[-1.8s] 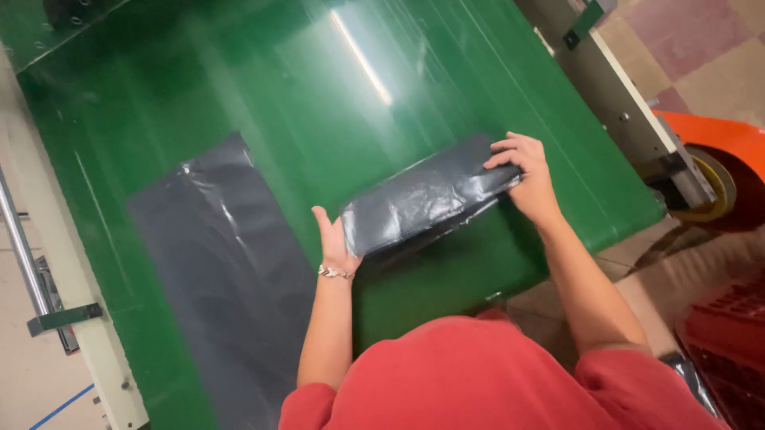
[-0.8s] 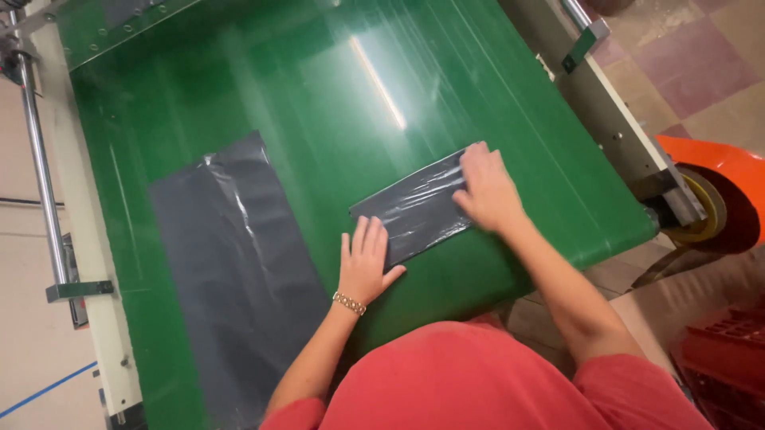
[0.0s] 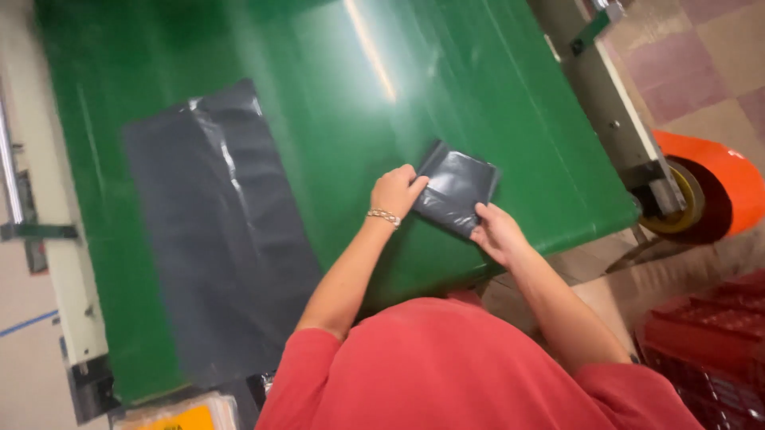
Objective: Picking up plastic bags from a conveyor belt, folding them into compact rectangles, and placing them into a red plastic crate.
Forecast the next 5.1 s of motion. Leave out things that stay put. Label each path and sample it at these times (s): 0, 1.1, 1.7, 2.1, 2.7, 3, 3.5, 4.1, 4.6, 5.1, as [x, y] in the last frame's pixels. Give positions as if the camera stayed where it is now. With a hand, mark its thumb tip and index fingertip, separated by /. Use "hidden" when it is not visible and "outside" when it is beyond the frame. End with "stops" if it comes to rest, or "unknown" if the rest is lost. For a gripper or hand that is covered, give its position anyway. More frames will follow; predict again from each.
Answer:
black plastic bag: [221, 233] [240, 194] [260, 157] [254, 158] [249, 192] [240, 191] [229, 192] [280, 213] [269, 210] [435, 184]
left hand: [429, 179]/[412, 183] [153, 278]/[149, 270] [144, 133]/[140, 135] [203, 146]/[197, 136] [130, 195]/[146, 188] [212, 191]/[195, 167] [191, 245]/[167, 218] [210, 205]/[240, 226] [229, 209]/[217, 207] [404, 174]/[388, 171]
right hand: [478, 204]/[475, 202] [279, 239]/[280, 232] [246, 91]/[253, 73] [251, 97]/[260, 82] [269, 197]/[254, 191] [195, 206]/[185, 169] [240, 185]/[238, 149] [270, 253]/[267, 256] [269, 225]/[278, 221] [457, 211]/[497, 183]

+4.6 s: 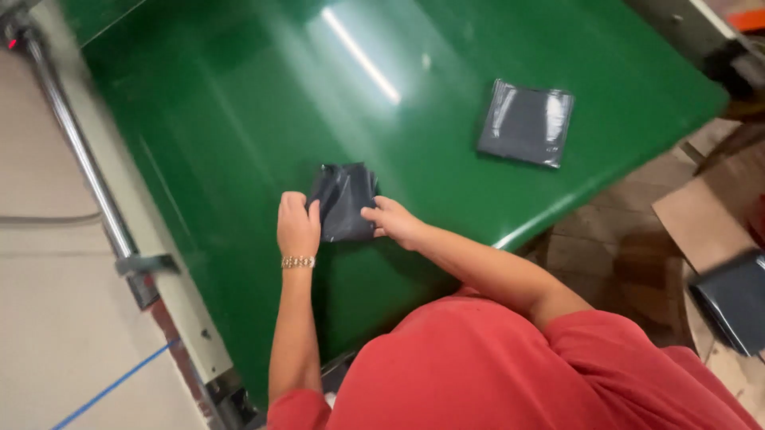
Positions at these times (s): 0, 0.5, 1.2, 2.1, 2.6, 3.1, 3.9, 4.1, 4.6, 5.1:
black plastic bag: [344, 203] [522, 123] [543, 127] outside outside stops
left hand: [319, 202]/[308, 203] [490, 115]/[471, 119] [531, 117]/[523, 103] [660, 223]/[665, 206] [610, 224]/[612, 210] [572, 235]/[568, 223] [415, 283]/[411, 275] [362, 303]/[358, 297] [336, 319]/[330, 321] [399, 294]/[390, 303]
right hand: [359, 210]/[362, 206] [551, 139]/[588, 98] [563, 135]/[610, 69] outside outside [742, 283]/outside [537, 220]/[545, 203] [480, 227]/[485, 209] [447, 210]/[451, 199] [485, 197]/[488, 192]

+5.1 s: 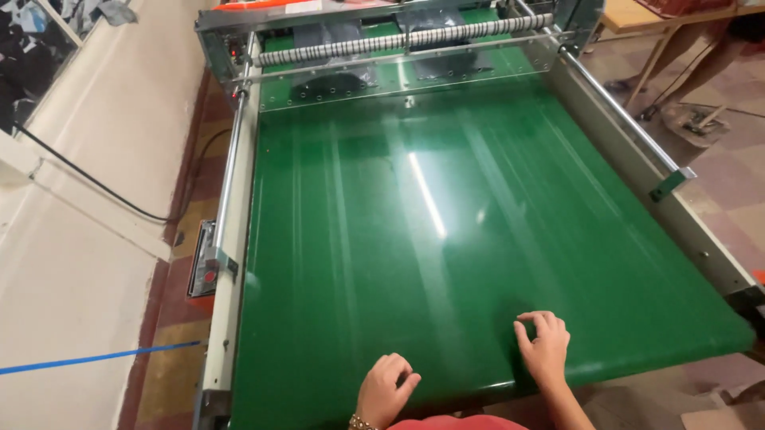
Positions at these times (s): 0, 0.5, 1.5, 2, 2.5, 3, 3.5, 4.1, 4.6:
black plastic bag: [440, 50] [440, 50] [440, 50] [440, 50] [440, 50] [440, 50] [541, 254] [560, 275] [524, 252]
left hand: [417, 375]/[405, 381] [454, 372]/[442, 375] [476, 369]/[464, 373] [489, 369]/[477, 371] [512, 374]/[498, 371] [532, 383]/[538, 349] [546, 396]/[564, 354] [563, 378]/[562, 369] [468, 215]/[458, 212]
right hand: [517, 325]/[520, 321] [543, 316]/[550, 319] [569, 311]/[570, 316] [587, 308]/[584, 318] [601, 310]/[606, 303] [620, 298]/[646, 286] [627, 334]/[669, 329] [688, 336]/[682, 311] [564, 190]/[555, 204]

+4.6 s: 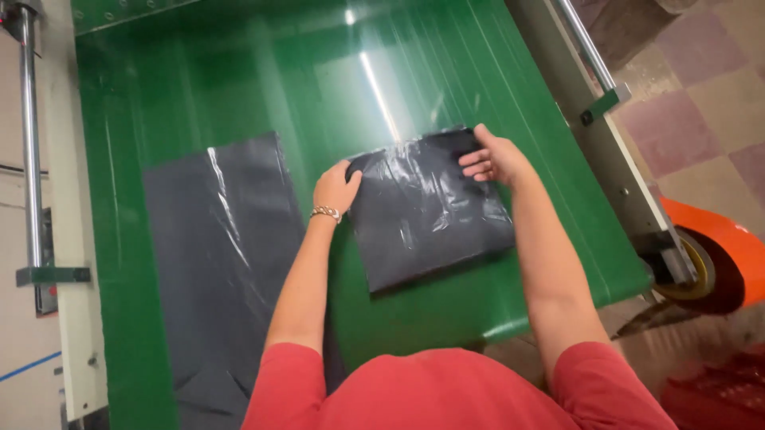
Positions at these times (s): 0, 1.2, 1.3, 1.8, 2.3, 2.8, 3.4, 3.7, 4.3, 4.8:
black plastic bag: [430, 209] [418, 207] [414, 208] [410, 205] [407, 221] [424, 234] [424, 235] [426, 239] [443, 255] [455, 247]
left hand: [361, 173]/[352, 166] [82, 283]/[46, 288] [80, 283]/[48, 288] [66, 279]/[27, 293] [364, 203]/[390, 207] [327, 218]/[358, 216] [403, 236]/[385, 210] [425, 258]/[401, 220] [434, 291]/[427, 279] [421, 245]/[405, 226]
right hand: [477, 128]/[471, 141] [448, 146]/[455, 133] [450, 148]/[453, 136] [454, 143]/[454, 130] [467, 164]/[465, 159] [491, 229]/[484, 224] [460, 222]/[447, 209] [417, 232]/[429, 196] [426, 303]/[419, 288] [483, 271]/[491, 263]

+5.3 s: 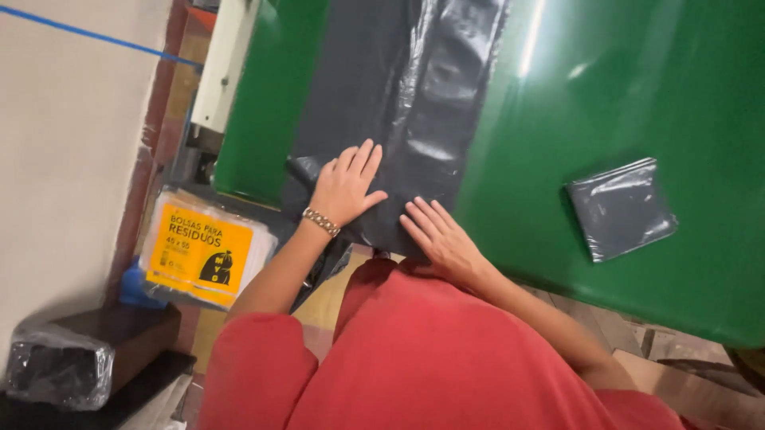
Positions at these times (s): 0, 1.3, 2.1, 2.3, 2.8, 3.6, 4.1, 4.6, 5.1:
black plastic bag: [394, 113] [398, 53] [424, 27] [424, 24] [405, 63] [410, 70] [430, 105] [440, 109] [607, 212]
left hand: [388, 194]/[380, 148] outside/[363, 44] outside outside [310, 5]/[325, 9] [351, 111]/[348, 107] [389, 56]/[396, 96] [446, 78]/[439, 73] [618, 180]/[607, 171]
right hand: [417, 270]/[403, 218] [458, 41]/[460, 19] outside outside [463, 88]/[458, 73] [375, 125]/[372, 79] [423, 151]/[414, 143] [455, 137]/[470, 130] [622, 250]/[679, 255]

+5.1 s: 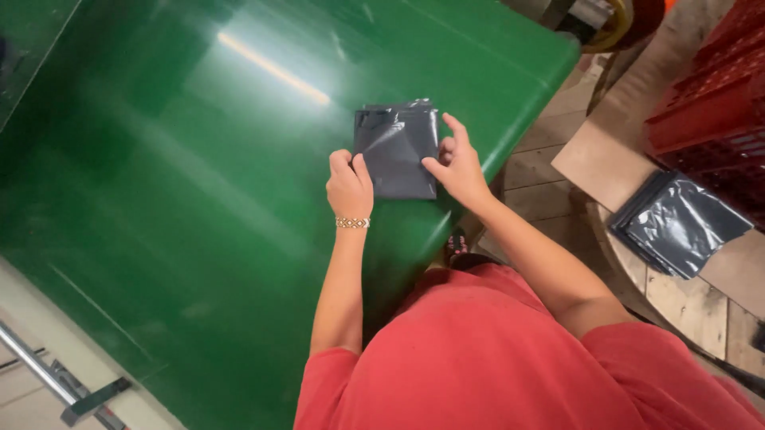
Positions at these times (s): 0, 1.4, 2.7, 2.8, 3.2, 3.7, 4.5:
black plastic bag: [396, 153] [564, 202] [707, 224] [712, 224] [705, 223] [701, 230] outside
stack of folded black bags: [675, 226] [675, 226] [675, 226] [675, 226] [675, 226] [674, 233] outside
left hand: [355, 155]/[347, 158] [554, 205]/[561, 181] [674, 217]/[668, 195] [690, 216]/[692, 192] [725, 229]/[732, 190] [728, 215]/[676, 190] outside
right hand: [426, 160]/[444, 115] [561, 203]/[591, 155] [751, 236]/[740, 229] [753, 235]/[742, 228] [741, 232]/[742, 238] [731, 235]/[742, 233] outside

